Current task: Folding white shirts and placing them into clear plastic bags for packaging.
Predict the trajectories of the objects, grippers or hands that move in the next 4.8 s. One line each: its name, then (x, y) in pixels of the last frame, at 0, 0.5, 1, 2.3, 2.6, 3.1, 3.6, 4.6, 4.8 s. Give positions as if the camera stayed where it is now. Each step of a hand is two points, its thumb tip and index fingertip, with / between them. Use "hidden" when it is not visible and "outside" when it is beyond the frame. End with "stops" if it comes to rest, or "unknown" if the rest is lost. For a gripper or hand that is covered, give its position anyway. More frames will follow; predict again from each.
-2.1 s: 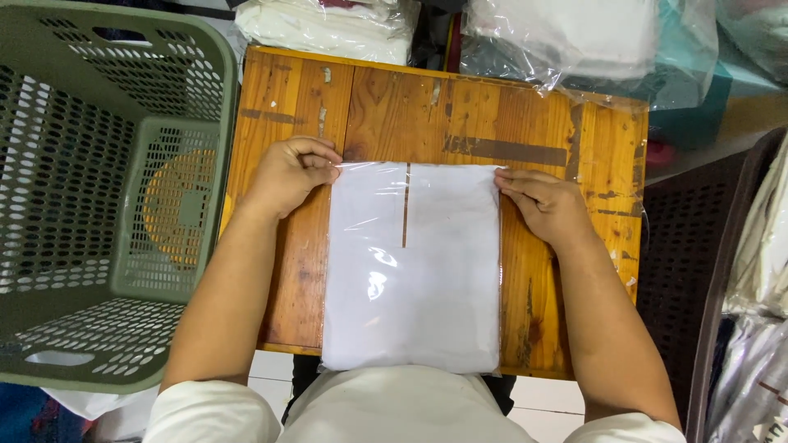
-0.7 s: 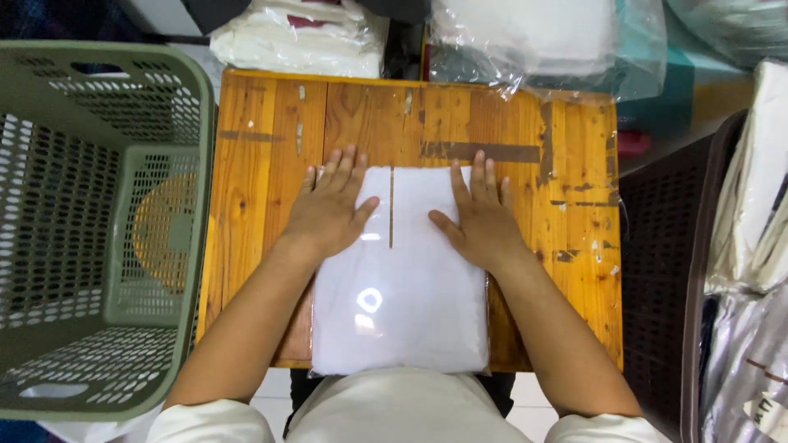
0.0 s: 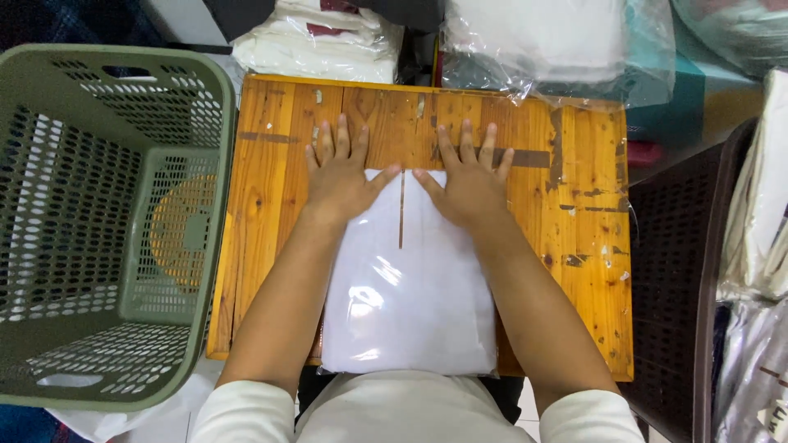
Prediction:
bagged white shirt with brown stripe: (409, 271) (409, 271) (412, 265) (415, 207) (413, 201) (416, 199) (415, 209) (61, 256) (150, 259)
left hand: (399, 163)/(363, 127) (390, 174)/(372, 144) (368, 179)/(367, 170) (405, 293)/(394, 250) (419, 208)/(412, 172) (410, 203)/(400, 164) (353, 222)/(338, 217) (72, 323)/(17, 331) (144, 309)/(120, 304)
right hand: (418, 167)/(440, 129) (423, 179)/(446, 138) (460, 190)/(455, 163) (427, 284)/(445, 246) (414, 239)/(425, 201) (409, 245)/(431, 200) (462, 222)/(499, 201) (123, 178)/(127, 165) (172, 199)/(182, 187)

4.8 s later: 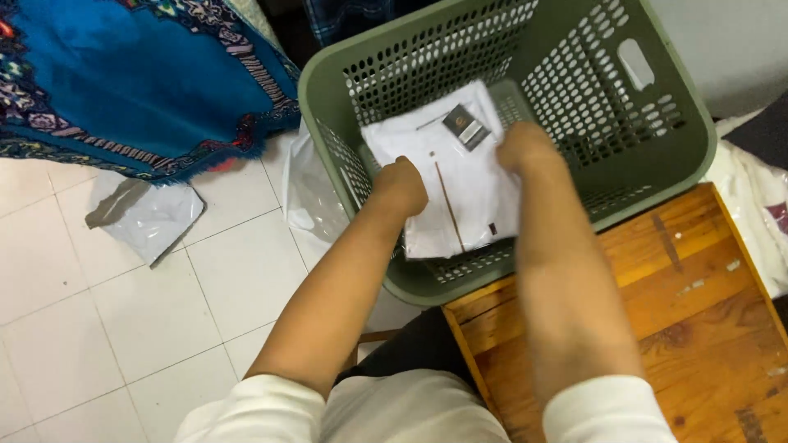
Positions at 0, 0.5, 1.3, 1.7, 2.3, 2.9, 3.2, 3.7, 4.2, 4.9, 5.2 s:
bagged white shirt with brown stripe: (448, 170) (423, 169) (432, 193) stops
left hand: (414, 200)/(399, 169) (424, 176)/(409, 179) (477, 138)/(458, 118) (645, 429)/(673, 407) outside outside outside outside (721, 414)/(706, 401) outside/(664, 436) outside/(660, 432)
right hand: (504, 151)/(512, 146) (467, 170)/(478, 162) (554, 180)/(561, 148) (643, 424)/(666, 402) outside outside outside outside outside outside outside

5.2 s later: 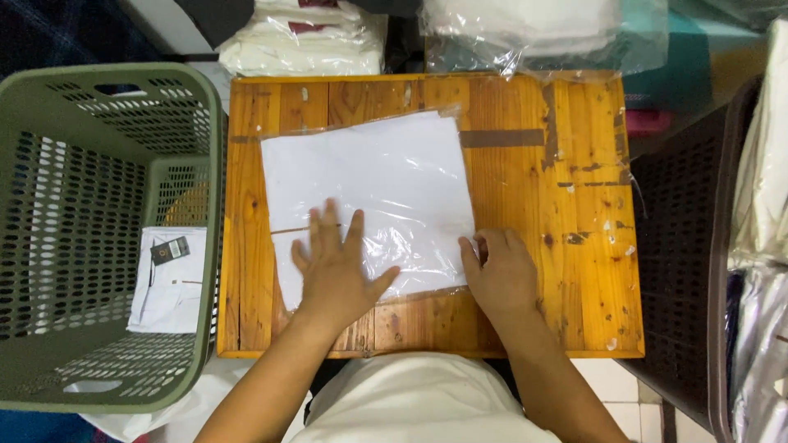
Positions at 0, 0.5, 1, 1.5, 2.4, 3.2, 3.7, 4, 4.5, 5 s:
folded white shirt with orange-lettered tag: (372, 207) (366, 209) (368, 209) (367, 209) (366, 213) (364, 213) (363, 220) (384, 212) (391, 221) (516, 208)
wrinkled clear plastic bag: (372, 207) (366, 209) (369, 209) (367, 208) (370, 213) (367, 213) (366, 219) (387, 212) (388, 221) (378, 218)
left hand: (400, 271)/(366, 217) (451, 288)/(438, 208) (450, 289)/(435, 210) (447, 248)/(442, 198) (453, 228)/(432, 168) (425, 191)/(430, 182) (282, 193)/(262, 188) (294, 183)/(303, 181) (277, 177)/(289, 179) (262, 177)/(279, 194)
right hand: (464, 242)/(479, 241) (456, 224)/(467, 233) (479, 218)/(483, 230) (462, 206)/(488, 187) (489, 180)/(500, 190) (463, 193)/(465, 185) (439, 195)/(461, 184) (454, 189)/(485, 167) (480, 187)/(497, 186) (605, 169)/(622, 167)

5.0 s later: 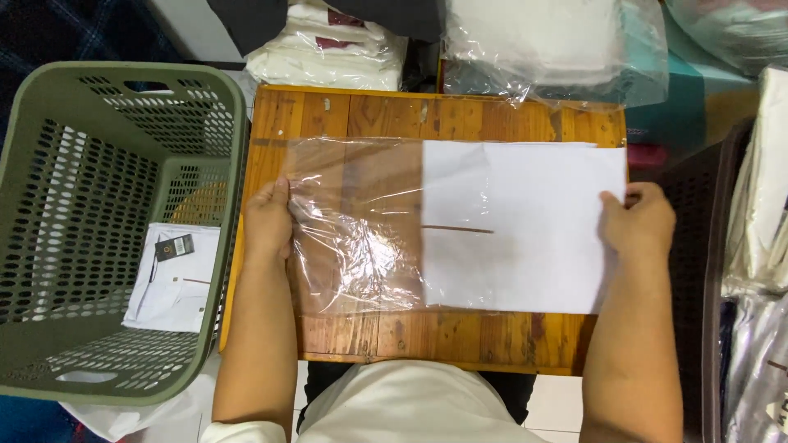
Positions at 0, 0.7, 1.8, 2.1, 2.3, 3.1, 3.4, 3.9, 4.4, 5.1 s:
folded white shirt with orange-lettered tag: (520, 226) (543, 224) (498, 243) stops
wrinkled clear plastic bag: (388, 225) (382, 226) (321, 254) (282, 274) (230, 333) (113, 437) (87, 387) hidden hidden hidden
left hand: (280, 178)/(295, 195) (370, 222)/(349, 195) (285, 257)/(292, 247) (276, 301)/(250, 259) (241, 347)/(227, 342) outside/(118, 430) (145, 407)/(128, 405) (154, 412)/(122, 407) (155, 413)/(124, 409) (109, 420)/(91, 415)
right hand: (606, 194)/(622, 193) (477, 221)/(489, 197) (326, 325)/(327, 233) (321, 297)/(304, 256) (265, 331)/(242, 309) (150, 426)/(104, 431) (127, 396)/(95, 384) (199, 385)/(193, 360) (187, 384)/(195, 376) (234, 366)/(223, 336)

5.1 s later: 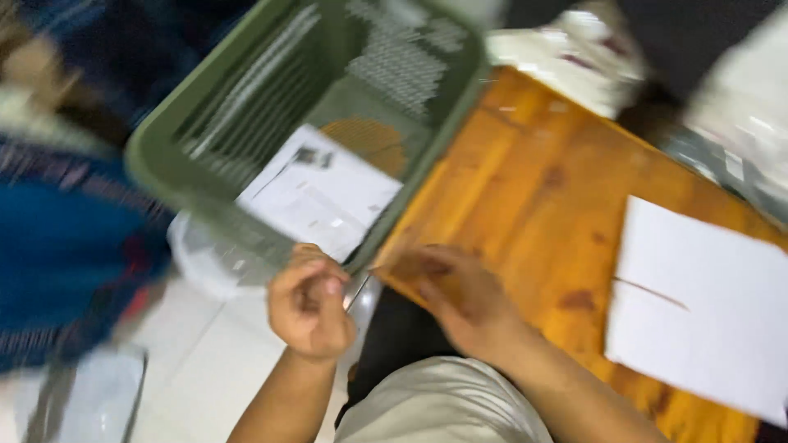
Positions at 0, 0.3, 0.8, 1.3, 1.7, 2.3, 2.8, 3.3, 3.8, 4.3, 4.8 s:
folded white shirt with orange-lettered tag: (702, 308) (702, 308) (691, 290) (705, 271) (701, 280) (584, 258) (597, 255) (589, 249) stops
left hand: (334, 281)/(325, 269) (653, 292)/(669, 276) (633, 263)/(602, 216) (698, 267)/(673, 219) (667, 344)/(740, 337) (539, 284)/(536, 247) (477, 220)/(461, 204) (585, 261)/(557, 236) (584, 266)/(563, 225) (566, 271)/(561, 222) (564, 272)/(561, 223)
right hand: (422, 287)/(415, 255) (702, 304)/(717, 290) (746, 343)/(755, 334) (702, 313)/(718, 309) (756, 272)/(688, 238) (666, 281)/(677, 269) (663, 278)/(676, 257) (652, 272)/(674, 258) (739, 193)/(743, 175) (728, 145)/(722, 154) (731, 153)/(722, 166)

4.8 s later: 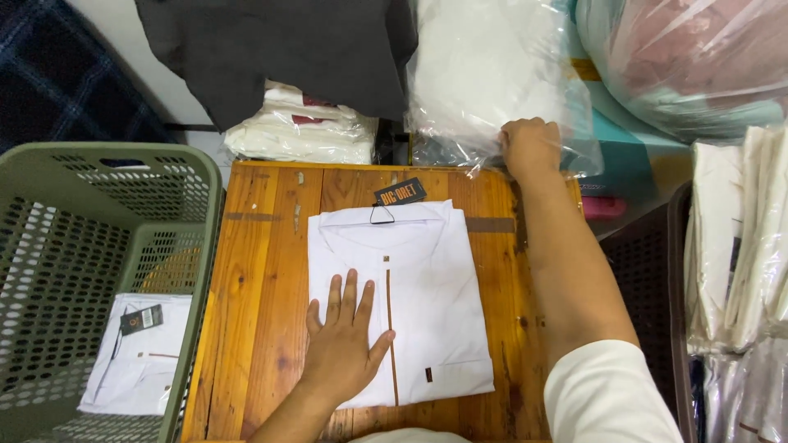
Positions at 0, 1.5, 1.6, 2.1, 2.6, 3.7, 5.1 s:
smooth clear plastic bag: (492, 86) (482, 208) (478, 233) (436, 263) (435, 264) (377, 260) (322, 283)
left hand: (390, 331)/(369, 284) (388, 322)/(373, 293) (385, 306)/(386, 293) (381, 344)/(351, 283) (365, 337)/(329, 288) (308, 356)/(311, 346) (324, 330)/(289, 300)
right hand: (505, 134)/(509, 146) (452, 283)/(454, 285) (429, 317)/(431, 318) (379, 363)/(394, 327) (385, 346)/(389, 338) (421, 256)/(439, 225) (401, 249)/(406, 181)

